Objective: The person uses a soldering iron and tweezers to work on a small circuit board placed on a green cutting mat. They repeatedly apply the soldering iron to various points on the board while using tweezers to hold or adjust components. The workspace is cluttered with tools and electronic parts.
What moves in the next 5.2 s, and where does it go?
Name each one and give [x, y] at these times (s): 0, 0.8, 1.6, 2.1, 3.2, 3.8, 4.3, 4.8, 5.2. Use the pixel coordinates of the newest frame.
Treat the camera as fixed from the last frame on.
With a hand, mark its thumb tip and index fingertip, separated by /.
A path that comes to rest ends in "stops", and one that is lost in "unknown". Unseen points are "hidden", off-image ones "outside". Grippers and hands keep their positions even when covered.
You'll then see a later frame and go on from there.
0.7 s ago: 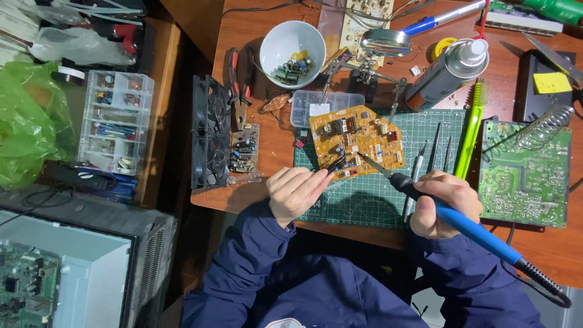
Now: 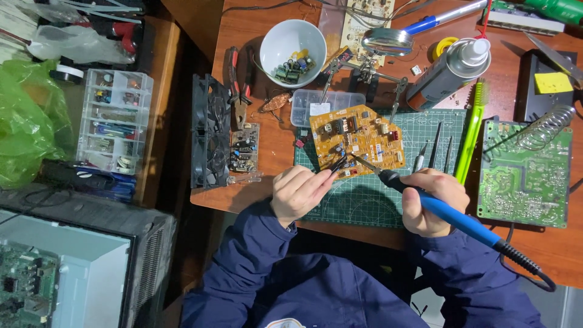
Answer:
blue soldering iron: [441, 209] [443, 212] [446, 214] [447, 215] [446, 214] [435, 203] [429, 193] [430, 184] [429, 184]
right hand: [409, 188]/[401, 181] [411, 190]/[405, 184] [416, 192]/[409, 185] [416, 192]/[409, 185] [414, 191]/[408, 186] [400, 181]/[393, 175] [394, 170]/[387, 168] [398, 163]/[393, 165] [394, 162]/[391, 164]

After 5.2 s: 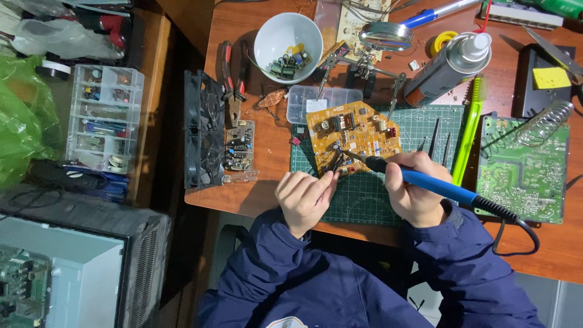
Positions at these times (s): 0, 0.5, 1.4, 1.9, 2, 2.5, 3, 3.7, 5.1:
blue soldering iron: [427, 182] [431, 175] [428, 188] [426, 187] [425, 188] [423, 193] [422, 196] [427, 192] [421, 197]
black tweezers: [330, 170] [325, 174] [303, 170] [303, 170] [303, 170] [303, 170] [305, 170] [318, 176] [313, 176]
left hand: [335, 174]/[333, 174] [332, 173]/[330, 172] [312, 167]/[306, 166] [312, 167]/[306, 164] [312, 166]/[306, 165] [312, 167]/[306, 165] [313, 166]/[307, 165] [327, 173]/[323, 173] [322, 171]/[318, 171]
right hand: [393, 160]/[389, 162] [397, 157]/[392, 160] [393, 164]/[387, 165] [392, 165]/[388, 164] [390, 167]/[388, 166] [389, 168]/[389, 170] [390, 169]/[391, 175] [392, 167]/[395, 172] [385, 171]/[385, 176]

